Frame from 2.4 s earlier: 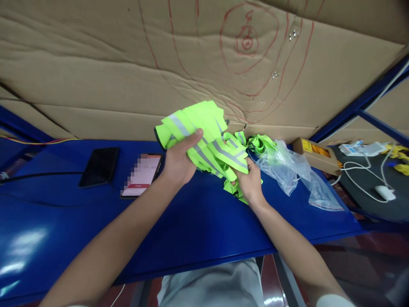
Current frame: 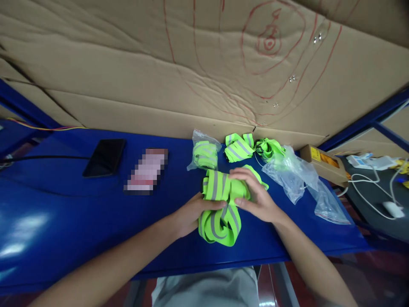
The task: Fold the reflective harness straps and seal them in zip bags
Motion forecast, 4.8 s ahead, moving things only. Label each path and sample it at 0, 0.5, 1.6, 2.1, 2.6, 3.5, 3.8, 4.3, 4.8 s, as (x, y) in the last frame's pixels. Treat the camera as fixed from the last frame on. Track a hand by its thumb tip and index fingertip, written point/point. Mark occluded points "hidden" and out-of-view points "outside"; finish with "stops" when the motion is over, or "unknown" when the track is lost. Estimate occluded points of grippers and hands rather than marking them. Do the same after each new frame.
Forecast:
neon green reflective harness: (222, 203) (227, 208) (211, 192) (224, 202) (225, 187) (214, 177) (235, 220) (232, 221) (231, 223)
clear zip bag: (304, 170) (304, 170) (304, 170) (304, 170) (304, 170) (341, 158) (274, 166) (243, 176) (250, 180)
left hand: (230, 207)/(229, 196) (233, 212)/(235, 207) (225, 207)/(227, 191) (231, 222)/(228, 183) (229, 199)/(227, 183) (218, 180)/(219, 171) (233, 219)/(237, 210) (232, 221)/(236, 190) (233, 228)/(235, 195)
right hand: (232, 202)/(225, 178) (229, 199)/(228, 181) (224, 213)/(209, 199) (226, 214)/(220, 183) (225, 187)/(230, 178) (334, 171)/(327, 168) (291, 174)/(276, 169) (259, 178)/(246, 175) (247, 199)/(242, 195)

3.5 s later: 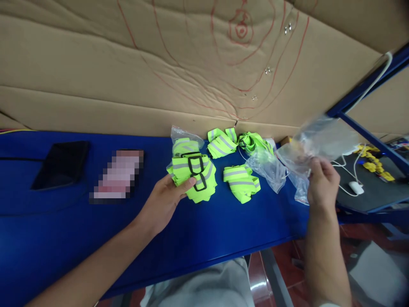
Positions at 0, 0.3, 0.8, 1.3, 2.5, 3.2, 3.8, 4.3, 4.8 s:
neon green reflective harness: (194, 176) (218, 217) (214, 218) (214, 220) (214, 231) (217, 226) (212, 224) (212, 201) (207, 192)
clear zip bag: (314, 147) (256, 158) (224, 171) (230, 175) (215, 180) (218, 176) (226, 174) (232, 156) (210, 149)
left hand: (197, 178)/(199, 169) (215, 217)/(220, 207) (213, 219)/(218, 187) (215, 225)/(218, 191) (214, 246)/(228, 205) (218, 240)/(225, 212) (220, 225)/(224, 203) (211, 205)/(197, 177) (206, 194)/(205, 178)
right hand: (308, 158)/(303, 157) (270, 165)/(256, 161) (241, 172)/(229, 170) (229, 194)/(225, 191) (225, 200)/(222, 202) (229, 198)/(221, 195) (228, 209)/(217, 203) (238, 196)/(225, 188) (244, 193)/(240, 185)

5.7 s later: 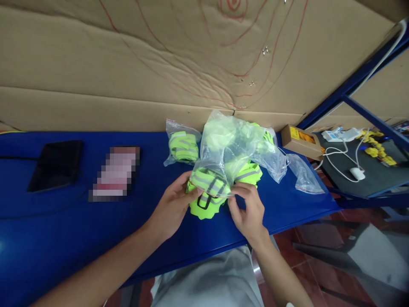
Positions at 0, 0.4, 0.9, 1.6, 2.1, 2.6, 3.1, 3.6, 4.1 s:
neon green reflective harness: (208, 191) (206, 186) (204, 192) (201, 180) (197, 174) (193, 174) (202, 200) (197, 207) (177, 207)
clear zip bag: (222, 152) (218, 149) (201, 153) (180, 164) (199, 180) (197, 185) (203, 193) (197, 201) (180, 198)
left hand: (207, 189)/(205, 176) (202, 181)/(197, 173) (201, 185)/(203, 173) (202, 188)/(201, 170) (213, 193)/(215, 180) (207, 184)/(208, 181) (184, 188)/(181, 153) (189, 181)/(197, 168) (176, 168)/(186, 171)
right hand: (232, 198)/(229, 196) (214, 202)/(224, 185) (217, 195)/(230, 178) (212, 192)/(228, 171) (210, 203)/(233, 167) unknown

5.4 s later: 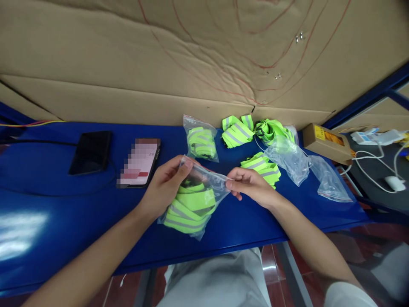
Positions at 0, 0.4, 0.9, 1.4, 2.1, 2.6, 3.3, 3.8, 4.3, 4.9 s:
neon green reflective harness: (190, 208) (191, 206) (195, 213) (197, 219) (200, 230) (206, 234) (208, 242) (187, 152) (184, 146) (181, 139)
clear zip bag: (194, 198) (195, 197) (199, 202) (201, 209) (204, 221) (210, 226) (214, 234) (188, 142) (184, 139) (181, 136)
left hand: (195, 162)/(199, 167) (191, 159)/(196, 164) (198, 164)/(203, 170) (210, 175)/(209, 173) (219, 189)/(217, 172) (226, 202)/(225, 177) (230, 210)/(231, 204) (189, 148)/(175, 132) unknown
right hand: (226, 184)/(227, 185) (226, 181)/(230, 183) (223, 185)/(227, 188) (221, 187)/(227, 188) (219, 188)/(225, 191) (219, 188)/(226, 192) (218, 188)/(219, 191) (258, 152)/(250, 150) (253, 156)/(248, 157) (265, 144)/(262, 135)

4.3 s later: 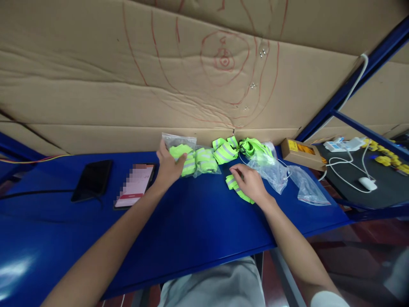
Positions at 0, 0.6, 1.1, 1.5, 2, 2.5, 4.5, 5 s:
neon green reflective harness: (225, 150) (225, 150) (215, 182) (202, 228) (205, 237) (222, 231) (219, 224) (216, 215)
right hand: (233, 171)/(230, 172) (243, 159)/(241, 152) unknown

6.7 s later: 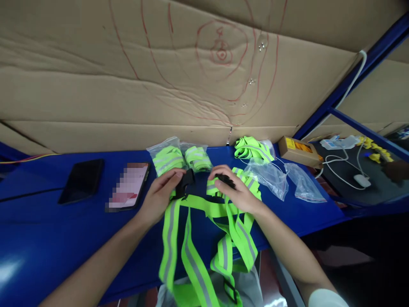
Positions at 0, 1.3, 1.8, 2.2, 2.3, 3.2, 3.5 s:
neon green reflective harness: (208, 235) (196, 242) (208, 207) (201, 195) (202, 194) (202, 204) (201, 204)
left hand: (186, 175)/(190, 177) (197, 145)/(193, 135) (209, 150)/(207, 135) (188, 123)/(206, 132) (215, 147)/(212, 134) (215, 157)/(214, 144) (217, 161)/(215, 143)
right hand: (214, 182)/(208, 178) (213, 186)/(201, 164) (224, 107)/(210, 137) unknown

